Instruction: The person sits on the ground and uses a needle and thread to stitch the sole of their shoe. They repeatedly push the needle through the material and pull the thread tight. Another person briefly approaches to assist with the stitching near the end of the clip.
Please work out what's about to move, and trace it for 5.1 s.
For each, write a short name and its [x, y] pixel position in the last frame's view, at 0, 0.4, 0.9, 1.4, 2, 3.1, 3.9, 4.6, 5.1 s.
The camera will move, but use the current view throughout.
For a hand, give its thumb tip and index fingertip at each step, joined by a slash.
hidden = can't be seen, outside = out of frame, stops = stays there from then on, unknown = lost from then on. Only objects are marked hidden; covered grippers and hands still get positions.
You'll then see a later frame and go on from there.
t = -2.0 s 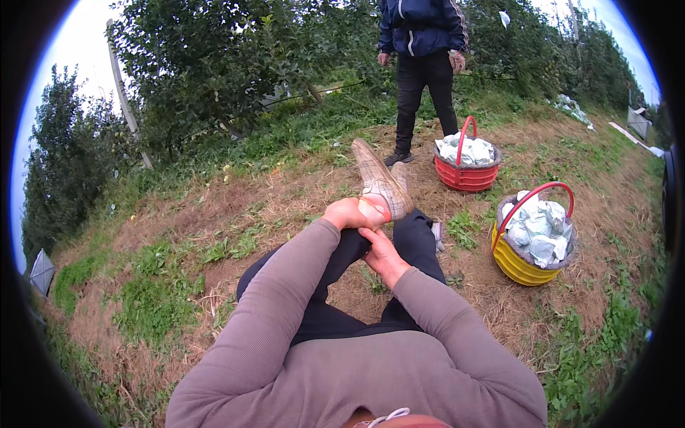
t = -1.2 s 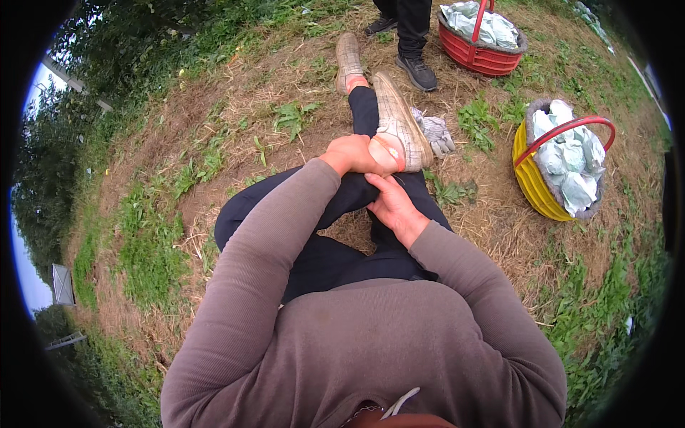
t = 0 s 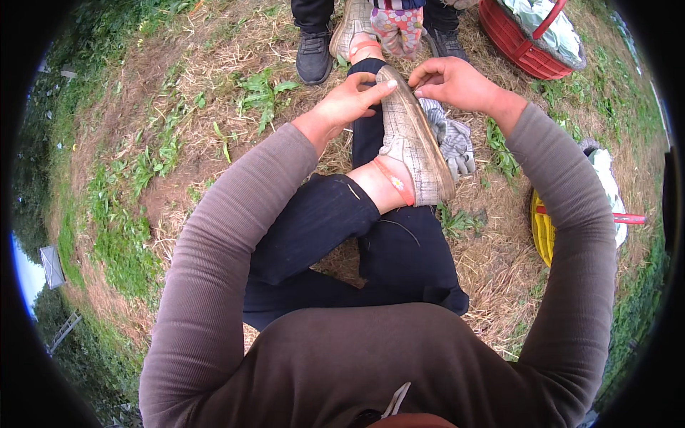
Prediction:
left hand: [393, 82]/[379, 85] [406, 70]/[405, 75] [407, 69]/[405, 75] [405, 67]/[405, 74] [407, 68]/[407, 75] [409, 70]/[400, 75] [411, 71]/[406, 74] stops
right hand: [418, 95]/[411, 84] [419, 97]/[415, 88] [421, 96]/[418, 89] [422, 95]/[420, 89] [425, 96]/[424, 87] [426, 95]/[427, 88] unknown

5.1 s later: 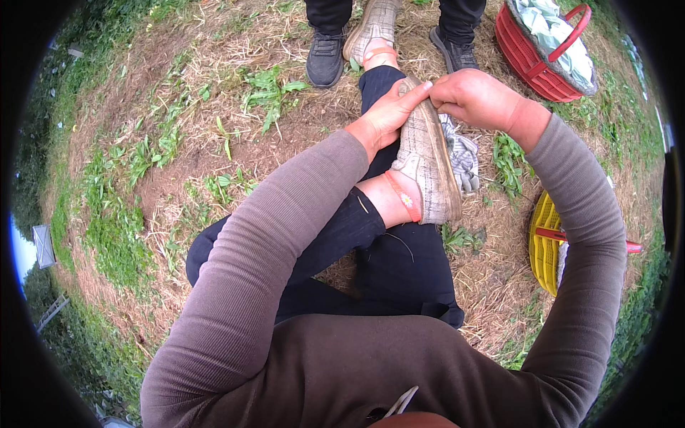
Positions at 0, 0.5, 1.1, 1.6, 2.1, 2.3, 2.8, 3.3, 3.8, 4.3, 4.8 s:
small thin needle: hidden hidden hidden hidden hidden hidden hidden hidden outside [455, 73] [443, 95]
right hand: [442, 110]/[443, 104] [445, 111]/[444, 107] [443, 111]/[443, 106] [443, 112]/[444, 106] [444, 112]/[444, 106] [443, 112]/[444, 106] [447, 117]/[447, 109] [481, 34]/outside [474, 4]/outside [461, 85]/[455, 73] [448, 113]/[443, 87]

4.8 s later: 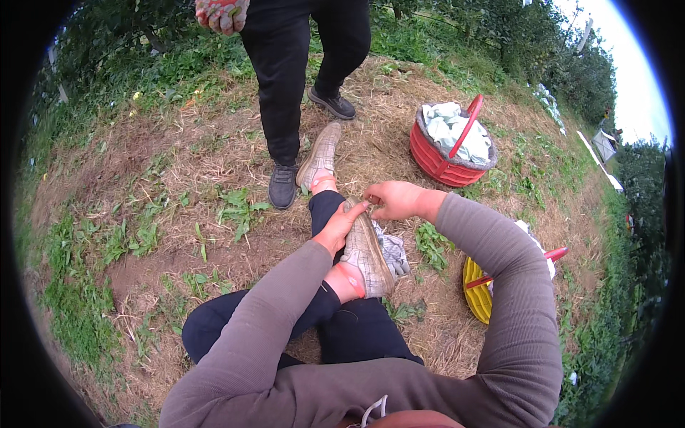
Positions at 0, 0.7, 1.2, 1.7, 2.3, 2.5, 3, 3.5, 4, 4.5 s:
right hand: [374, 218]/[369, 201] [377, 219]/[374, 212] [377, 218]/[374, 213] [376, 218]/[376, 216] [375, 219]/[376, 217] [376, 219]/[377, 217] stops

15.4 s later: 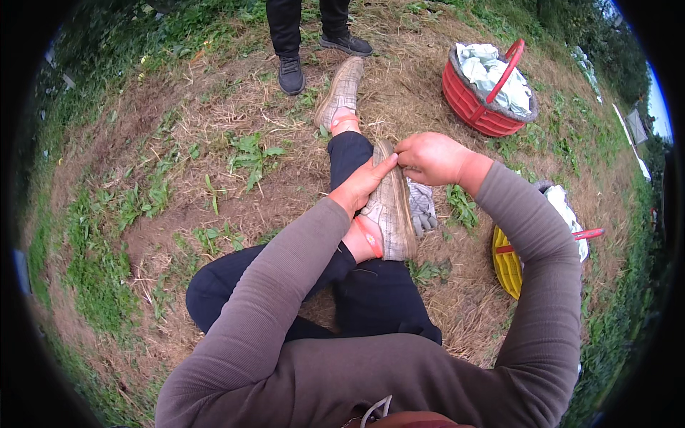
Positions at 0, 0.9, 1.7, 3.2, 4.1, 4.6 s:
small thin needle: hidden [401, 169] [430, 215] [422, 198] stops
left hand: [395, 154]/[398, 156] [400, 193]/[403, 183] [424, 242]/[425, 216] [420, 195]/[425, 186] stops
right hand: [409, 172]/[404, 164] [406, 174]/[404, 165] [435, 223]/[435, 214] [429, 203]/[432, 198] stops

